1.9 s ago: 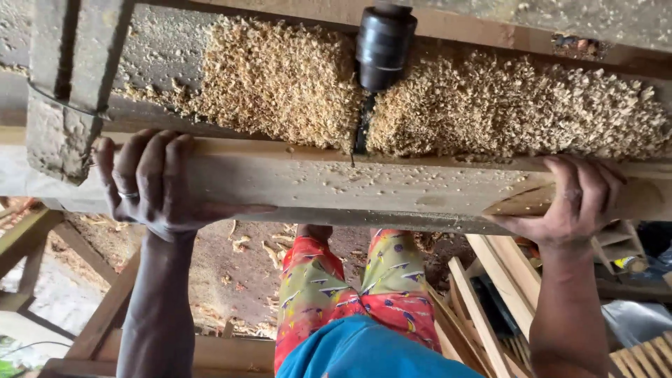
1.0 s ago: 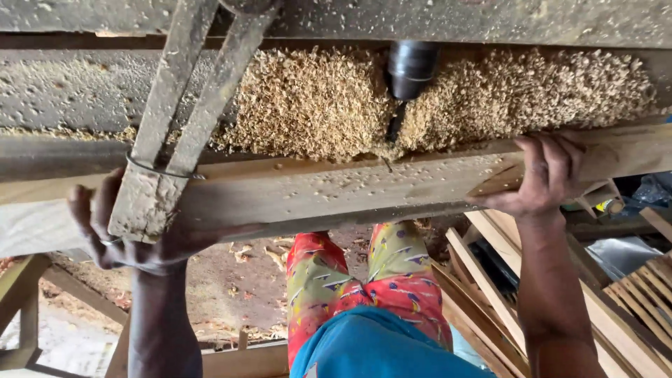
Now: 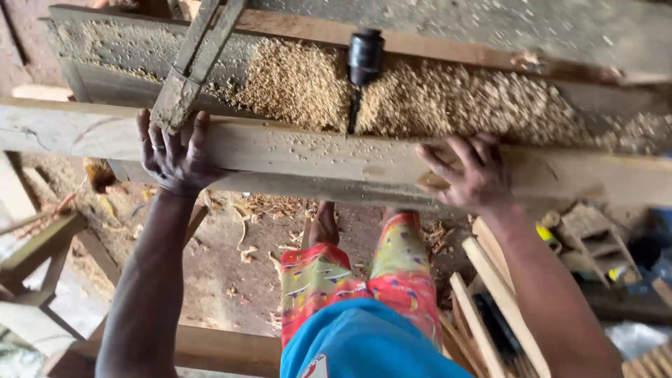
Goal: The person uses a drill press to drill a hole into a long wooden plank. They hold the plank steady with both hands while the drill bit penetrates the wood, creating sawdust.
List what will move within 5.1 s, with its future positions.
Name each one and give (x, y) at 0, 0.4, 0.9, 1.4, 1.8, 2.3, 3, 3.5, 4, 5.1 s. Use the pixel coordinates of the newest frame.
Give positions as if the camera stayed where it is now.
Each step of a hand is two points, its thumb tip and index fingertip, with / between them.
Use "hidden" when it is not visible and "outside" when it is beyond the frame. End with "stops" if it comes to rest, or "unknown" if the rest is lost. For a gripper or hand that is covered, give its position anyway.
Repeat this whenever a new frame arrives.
left hand: (233, 163)/(205, 111) (248, 153)/(222, 117) (271, 156)/(240, 121) (245, 167)/(213, 114) (228, 166)/(194, 121) (255, 155)/(239, 114) (250, 165)/(236, 112) (191, 109)/(192, 107) (281, 167)/(243, 125) (239, 157)/(206, 126)
right hand: (421, 186)/(423, 151) (433, 187)/(444, 149) (448, 187)/(455, 157) (420, 190)/(427, 161) (409, 187)/(413, 157) (441, 188)/(450, 159) (423, 198)/(434, 168) (406, 194)/(410, 167) (454, 178)/(457, 151) (410, 195)/(414, 169)

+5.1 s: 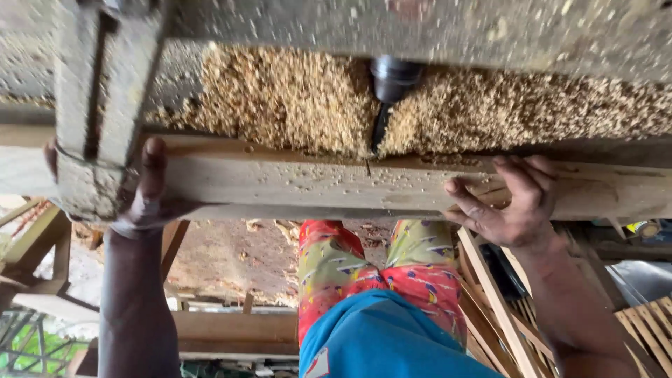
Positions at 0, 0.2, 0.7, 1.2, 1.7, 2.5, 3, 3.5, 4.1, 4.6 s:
long wooden plank: (352, 184) (356, 187) (347, 186) (347, 181) (350, 186) (348, 183) (348, 185) (355, 192) (355, 225) (328, 222)
left hand: (217, 178)/(161, 157) (214, 182)/(155, 142) (255, 204)/(207, 148) (241, 192)/(183, 144) (207, 209)/(153, 163) (256, 203)/(214, 154) (232, 206)/(185, 153) (219, 203)/(166, 161) (222, 172)/(211, 169) (211, 169)/(207, 173)
right hand: (442, 213)/(451, 186) (444, 208)/(453, 185) (471, 206)/(489, 184) (458, 206)/(467, 186) (432, 196)/(483, 152) (488, 192)/(506, 169) (465, 203)/(474, 179) (436, 212)/(443, 183) (439, 207)/(424, 192) (505, 199)/(530, 162)

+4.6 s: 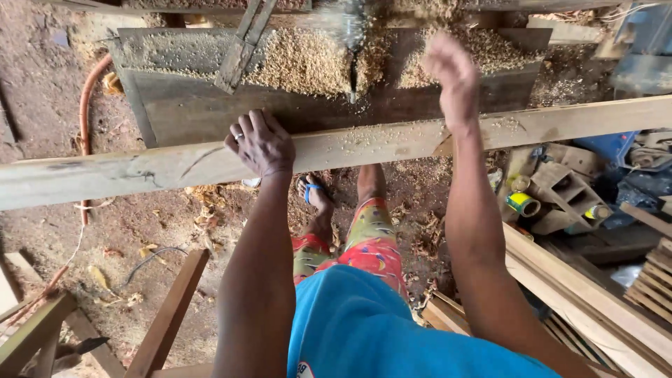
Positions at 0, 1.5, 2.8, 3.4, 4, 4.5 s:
long wooden plank: (341, 147) (353, 141) (378, 142) (401, 148) (372, 143) (351, 145)
left hand: (267, 111)/(263, 119) (266, 115)/(267, 123) (267, 107)/(268, 125) (256, 114)/(254, 138) (214, 129)/(184, 148) (107, 153)/(94, 175)
right hand: (425, 55)/(429, 37) (271, 83)/(289, 51) (408, 147)/(405, 101) (514, 143)/(525, 129) (483, 143)/(497, 98) (465, 151)/(475, 108)

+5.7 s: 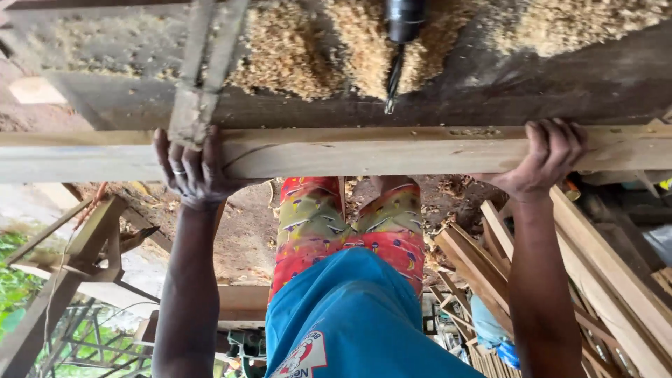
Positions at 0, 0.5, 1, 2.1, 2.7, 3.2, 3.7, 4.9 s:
long wooden plank: (357, 153) (356, 152) (368, 143) (362, 137) (356, 137) (361, 130) (361, 123) (361, 142)
left hand: (261, 180)/(211, 131) (266, 168)/(220, 129) (257, 173)/(209, 118) (258, 167)/(196, 119) (216, 141)/(209, 109) (214, 139)/(213, 107) (210, 135)/(211, 102) (257, 153)/(221, 122)
right hand: (471, 180)/(533, 121) (450, 178)/(513, 123) (450, 170)/(517, 114) (449, 166)/(521, 99) (446, 169)/(518, 102) (448, 163)/(521, 97) (451, 159)/(523, 91) (449, 169)/(521, 103)

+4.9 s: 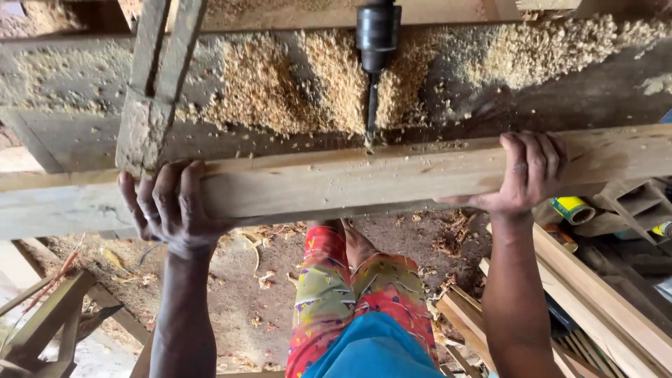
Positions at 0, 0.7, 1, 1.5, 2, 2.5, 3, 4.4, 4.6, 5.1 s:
long wooden plank: (346, 181) (344, 171) (340, 169) (337, 172) (339, 170) (344, 167) (351, 166) (340, 173) stops
left hand: (233, 196)/(196, 165) (246, 204)/(199, 155) (252, 201)/(197, 153) (254, 203)/(200, 158) (253, 210)/(200, 158) (246, 205)/(198, 155) (248, 216)/(198, 159) (263, 206)/(203, 156) (261, 201)/(202, 154) (268, 206)/(203, 155)
right hand: (443, 208)/(505, 136) (444, 198)/(507, 132) (442, 197)/(505, 133) (439, 196)/(505, 131) (444, 193)/(507, 129) (442, 188)/(507, 127) (449, 183)/(511, 121) (446, 201)/(513, 132) (445, 198)/(512, 131) (443, 196)/(512, 129)

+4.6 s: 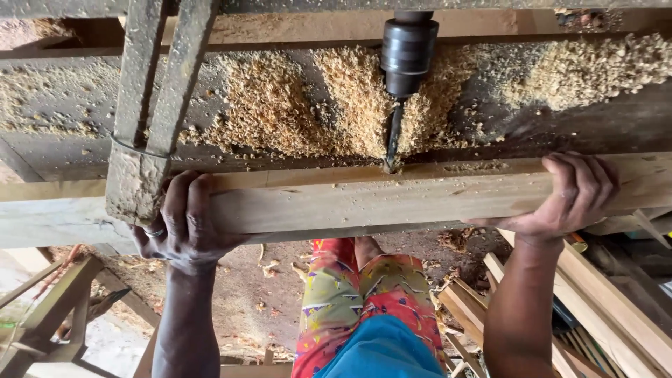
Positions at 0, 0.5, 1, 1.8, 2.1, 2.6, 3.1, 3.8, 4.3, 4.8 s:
long wooden plank: (352, 197) (349, 197) (355, 193) (354, 201) (355, 197) (353, 196) (365, 192) (360, 190) (362, 197) (349, 200)
left hand: (268, 228)/(203, 177) (274, 230)/(205, 176) (255, 221)/(196, 171) (264, 229)/(207, 182) (260, 221)/(207, 176) (262, 216)/(205, 176) (248, 214)/(205, 174) (261, 209)/(203, 169) (267, 236)/(195, 171) (267, 228)/(211, 177)
right hand: (468, 231)/(549, 160) (467, 228)/(550, 158) (469, 228)/(551, 153) (471, 232)/(548, 159) (472, 230)/(549, 160) (474, 231)/(550, 157) (475, 225)/(553, 153) (483, 224)/(558, 147) (467, 224)/(547, 153) (464, 232)/(548, 161)

